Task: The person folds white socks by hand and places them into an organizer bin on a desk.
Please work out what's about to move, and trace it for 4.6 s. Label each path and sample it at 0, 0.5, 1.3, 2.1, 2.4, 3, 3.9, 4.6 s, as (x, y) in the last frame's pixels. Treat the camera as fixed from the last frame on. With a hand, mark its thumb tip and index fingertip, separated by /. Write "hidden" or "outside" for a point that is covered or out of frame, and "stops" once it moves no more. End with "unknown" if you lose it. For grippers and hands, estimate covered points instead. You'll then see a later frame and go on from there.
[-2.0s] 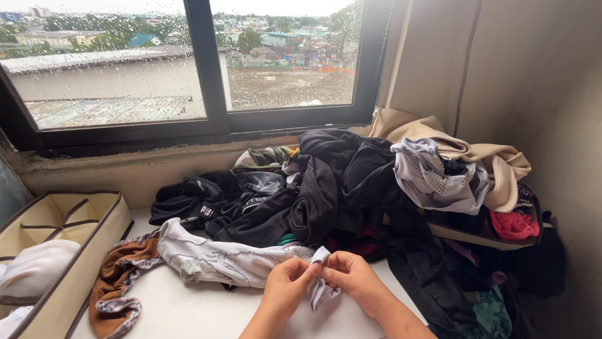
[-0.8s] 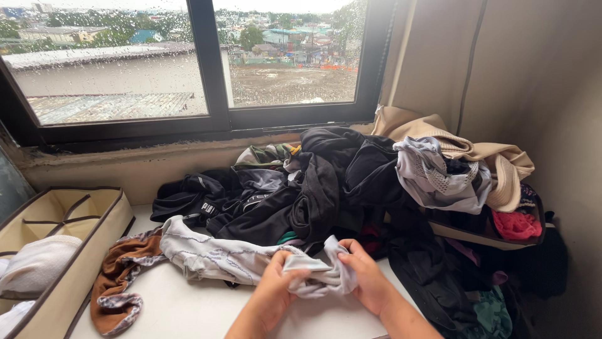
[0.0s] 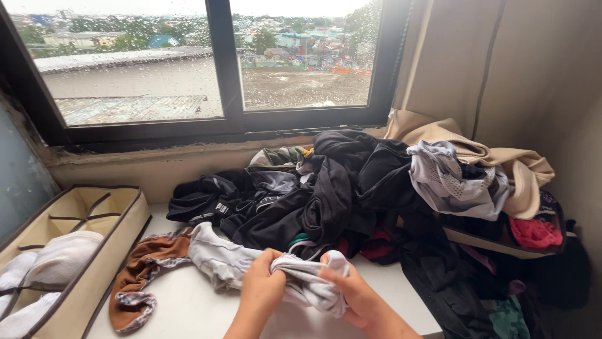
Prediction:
long white and grey sock: (239, 265) (231, 263) (227, 254) (228, 260) (226, 267) (249, 269) (266, 284) (267, 261)
long white and grey sock: (329, 278) (320, 278) (325, 276) (324, 252) (319, 270) (354, 272) (368, 281) (373, 280)
left hand: (280, 270)/(285, 262) (281, 273)/(272, 259) (256, 260)/(259, 256) (217, 249)/(233, 246) (223, 260)/(204, 248) (227, 257)/(248, 258) (248, 287)/(271, 266) (244, 247)/(262, 248)
right hand: (320, 270)/(313, 268) (310, 272)/(302, 263) (357, 276)/(343, 266) (386, 247)/(376, 232) (384, 253)/(376, 237) (285, 276)/(270, 261) (310, 261)/(295, 251) (331, 248)/(323, 231)

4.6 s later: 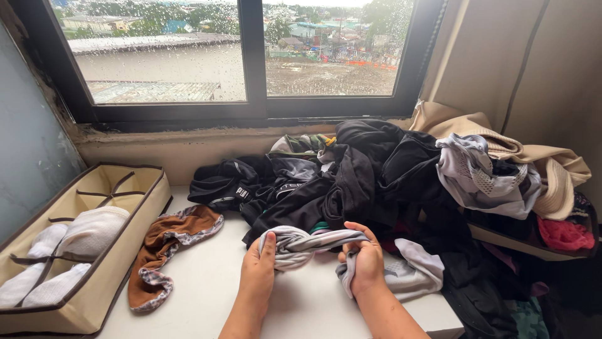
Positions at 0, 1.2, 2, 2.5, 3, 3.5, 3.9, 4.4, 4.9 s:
long white and grey sock: (290, 250) (281, 253) (260, 242) (239, 250) (252, 249) (253, 252) (247, 257) (276, 261) (392, 260)
long white and grey sock: (399, 275) (395, 278) (382, 279) (403, 279) stops
left hand: (269, 234)/(286, 236) (267, 242)/(277, 238) (203, 216)/(210, 216) (222, 225)/(217, 224) (238, 235)/(245, 229) (251, 241)/(237, 225) (217, 238)/(202, 231) (211, 247)/(205, 238) (195, 240)/(206, 245)
right hand: (354, 241)/(347, 224) (290, 242)/(294, 244) (353, 231)/(356, 234) (273, 280)/(274, 271) (267, 255)/(262, 252) (265, 270)/(261, 260) (364, 225)/(366, 214) (323, 248)/(322, 242) (501, 244)/(503, 236)

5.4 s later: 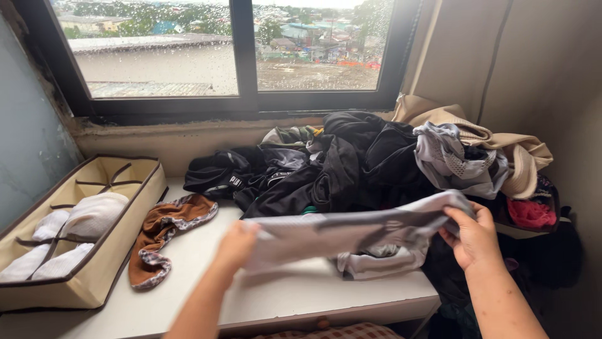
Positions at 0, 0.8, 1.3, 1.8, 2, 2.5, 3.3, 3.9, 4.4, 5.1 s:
long white and grey sock: (353, 234) (274, 267) (265, 267) (272, 269) stops
long white and grey sock: (382, 262) (382, 262) (382, 262) (396, 247) (443, 221) (319, 240) (313, 218) (265, 265) (279, 253) (272, 275)
left hand: (258, 224)/(252, 227) (182, 261)/(180, 248) (227, 282)/(222, 252) (239, 270)/(235, 243) (245, 283)/(238, 251) (290, 232)/(299, 231) (193, 217)/(204, 209) (136, 251)/(148, 253) (144, 258)/(152, 248) (159, 253)/(140, 246)
right hand: (449, 210)/(461, 203) (360, 251)/(359, 242) (336, 290)/(333, 286) (423, 236)/(431, 220) (493, 197)/(505, 203) (314, 265)/(311, 221) (420, 203)/(414, 203) (385, 244)/(380, 242) (391, 211)/(383, 204) (375, 239)/(372, 234)

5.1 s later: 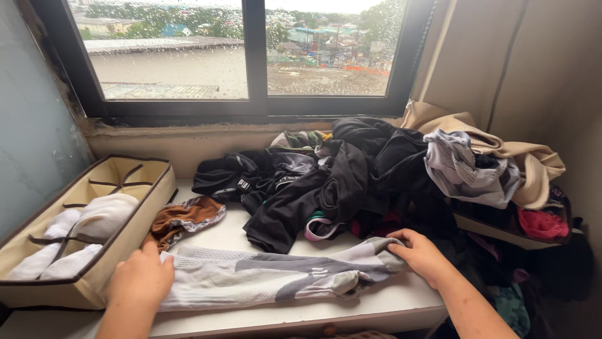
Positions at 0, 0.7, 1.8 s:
long white and grey sock: (268, 258) (268, 258) (303, 262)
long white and grey sock: (282, 280) (296, 270) (303, 273)
left hand: (173, 255)/(154, 248) (205, 242)/(196, 235) (289, 266)/(299, 258)
right hand: (388, 246)/(385, 241) (401, 231)/(400, 239) (400, 234)/(398, 212)

